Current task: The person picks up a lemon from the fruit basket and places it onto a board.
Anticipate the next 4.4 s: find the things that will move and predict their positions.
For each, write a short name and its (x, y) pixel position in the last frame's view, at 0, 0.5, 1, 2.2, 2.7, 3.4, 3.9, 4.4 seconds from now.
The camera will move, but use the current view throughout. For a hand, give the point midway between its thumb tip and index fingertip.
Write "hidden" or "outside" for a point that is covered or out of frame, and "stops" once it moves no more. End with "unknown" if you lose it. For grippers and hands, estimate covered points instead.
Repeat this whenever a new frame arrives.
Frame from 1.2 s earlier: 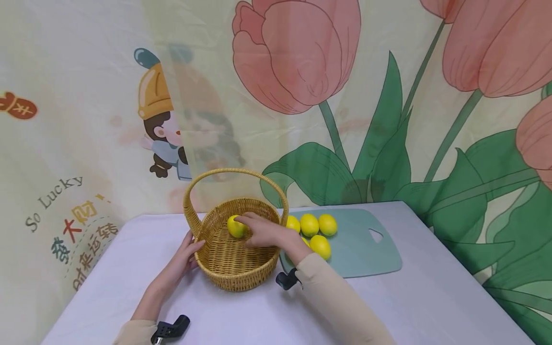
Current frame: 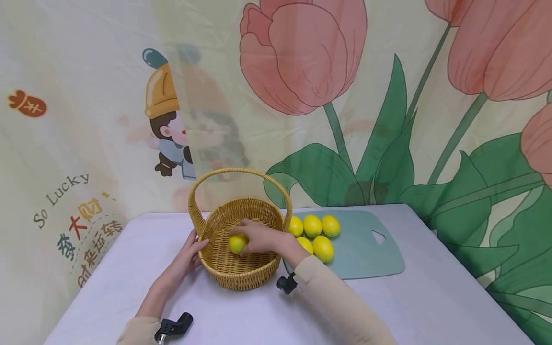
yellow lemon: (239, 244) (243, 252) (248, 255) (266, 251) (291, 247) (331, 234) (344, 240) (348, 252)
right hand: (231, 246) (235, 256) (242, 258) (260, 255) (287, 253) (328, 239) (344, 243) (348, 255)

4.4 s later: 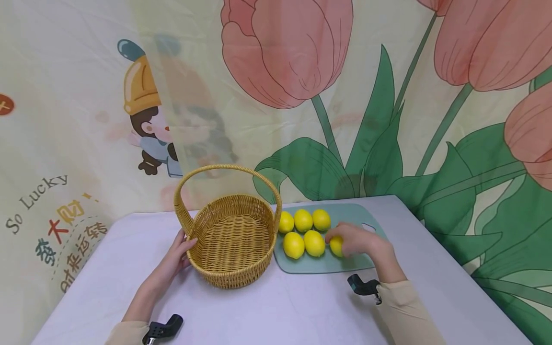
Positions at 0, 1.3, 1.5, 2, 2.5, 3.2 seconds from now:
right hand: (338, 249) (332, 239) (330, 237) (333, 234) (336, 239) (328, 238)

